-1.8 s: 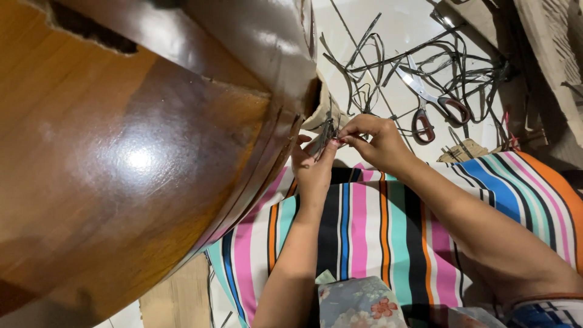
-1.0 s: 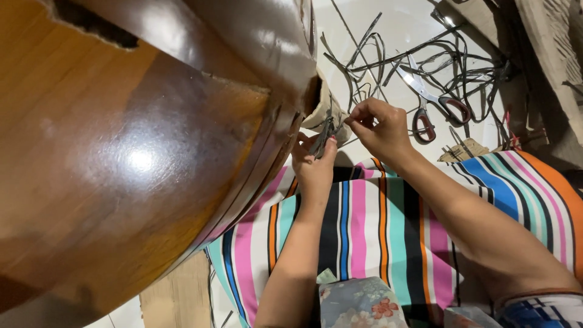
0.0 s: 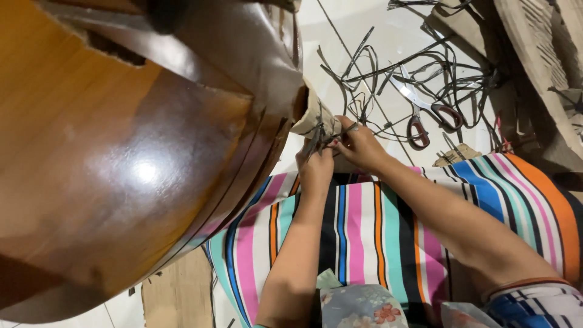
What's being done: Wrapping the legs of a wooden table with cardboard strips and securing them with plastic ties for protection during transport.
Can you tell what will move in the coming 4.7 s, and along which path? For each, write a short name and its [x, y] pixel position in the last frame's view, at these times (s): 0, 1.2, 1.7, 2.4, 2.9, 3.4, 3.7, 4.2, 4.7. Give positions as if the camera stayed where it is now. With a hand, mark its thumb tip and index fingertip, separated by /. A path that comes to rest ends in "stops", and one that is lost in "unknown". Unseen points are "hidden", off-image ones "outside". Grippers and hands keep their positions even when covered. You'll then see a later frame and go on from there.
black plastic tie: [359, 53] [359, 53] [359, 53] [359, 53] [390, 102] [378, 117] [359, 126] [347, 123] [349, 147]
left hand: [325, 140]/[317, 126] [345, 158]/[333, 156] [344, 159]/[334, 154] [353, 169]/[347, 156] [344, 163]/[336, 155] [328, 152]/[320, 153] [305, 146]/[302, 149] [314, 144]/[312, 145] [349, 146]/[340, 146]
right hand: [334, 144]/[330, 118] [366, 124]/[359, 115] [377, 104]/[373, 102] [359, 125]/[369, 98] [389, 105]/[388, 94] [375, 108]/[364, 88] [358, 114]/[337, 104] [353, 119]/[342, 116] [353, 144]/[353, 144]

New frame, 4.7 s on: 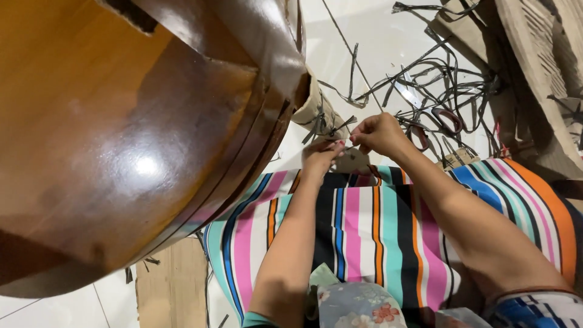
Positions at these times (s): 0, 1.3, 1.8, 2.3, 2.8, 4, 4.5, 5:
black plastic tie: [348, 144] [341, 136] stops

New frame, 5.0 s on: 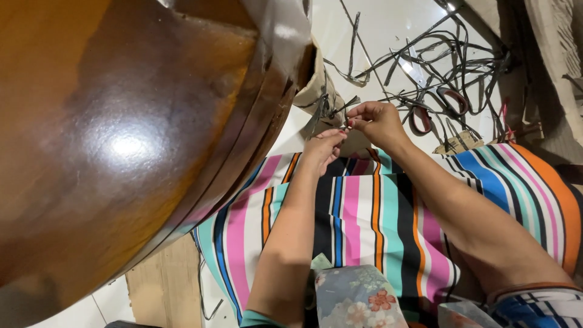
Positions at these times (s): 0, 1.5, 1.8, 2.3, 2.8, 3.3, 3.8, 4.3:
left hand: [347, 135]/[343, 132] [346, 132]/[340, 131] [341, 135]/[345, 132] [340, 130]/[341, 127] [339, 132]/[335, 129] [344, 136]/[340, 134] [344, 124]/[335, 126] [341, 124]/[338, 127]
right hand: [349, 123]/[347, 115] [352, 109]/[350, 108] [353, 107]/[351, 105] [353, 116]/[345, 117] [343, 121]/[344, 121] [338, 127]/[341, 128] [344, 124]/[345, 129] [355, 122]/[353, 121]

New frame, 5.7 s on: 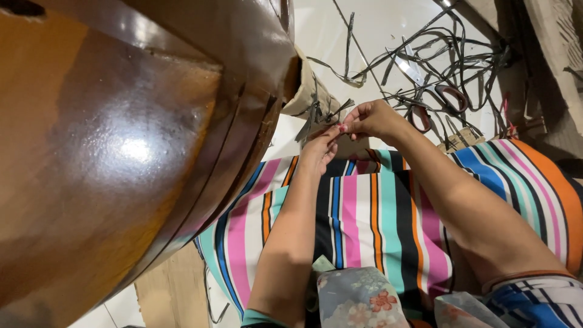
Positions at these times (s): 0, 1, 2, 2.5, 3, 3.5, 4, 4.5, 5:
round wooden table: [138, 141] [138, 141] [138, 141] [138, 141] [138, 141] [138, 141] [138, 141] [138, 141] [103, 66]
left hand: [341, 127]/[338, 128] [342, 128]/[332, 134] [334, 123]/[329, 128] [339, 128]/[338, 123] [339, 129]/[338, 128] [340, 134]/[338, 136] [334, 135]/[332, 131] [307, 193]/[316, 189] [272, 221]/[209, 240]
right hand: [343, 132]/[345, 126] [339, 125]/[336, 124] [342, 126]/[342, 115] [342, 122]/[341, 115] [344, 124]/[348, 114] [343, 126]/[347, 116] [345, 115]/[344, 107] [328, 123]/[331, 71] [283, 109]/[302, 57]

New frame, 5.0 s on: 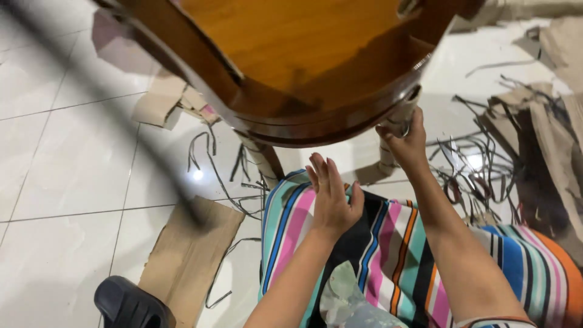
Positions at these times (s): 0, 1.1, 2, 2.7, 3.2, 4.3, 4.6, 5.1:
round wooden table: [314, 59] [328, 60] [316, 46] [312, 39] [296, 35] [247, 99] [248, 90] [274, 72]
left hand: [355, 181]/[330, 160] [359, 179]/[298, 151] [284, 131]/[237, 110] [320, 147]/[284, 128] [334, 154]/[309, 137] [359, 194]/[383, 191] [328, 176]/[356, 175] [303, 173]/[316, 159]
right hand: [379, 127]/[405, 102] [376, 159]/[404, 143] [365, 162]/[368, 139] [337, 154]/[343, 135] [303, 148]/[311, 144] [332, 123]/[348, 113] [336, 137]/[347, 122] [344, 155]/[366, 142]

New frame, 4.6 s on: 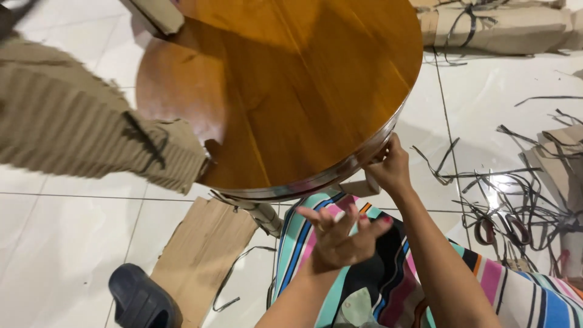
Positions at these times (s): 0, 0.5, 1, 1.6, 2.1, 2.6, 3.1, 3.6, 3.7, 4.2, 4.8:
round wooden table: [278, 96] [309, 82] [331, 84] [365, 73] [309, 88] stops
corrugated cardboard strip: outside outside outside outside outside outside outside outside outside [561, 210] [520, 232]
left hand: [360, 213]/[393, 223] [335, 212]/[352, 202] [324, 210]/[335, 204] [379, 186]/[384, 186] [444, 256]/[457, 250] [471, 262]/[485, 264] [519, 291]/[547, 298] [513, 287]/[533, 293] [512, 287]/[531, 293] [506, 266]/[519, 230] [507, 245]/[526, 257]
right hand: [365, 159]/[380, 146] [374, 182]/[400, 173] [380, 189]/[407, 185] [428, 192]/[449, 179] [467, 247]/[462, 234] [542, 279]/[546, 271] outside outside outside [545, 260]/[564, 244] [535, 243]/[573, 208]

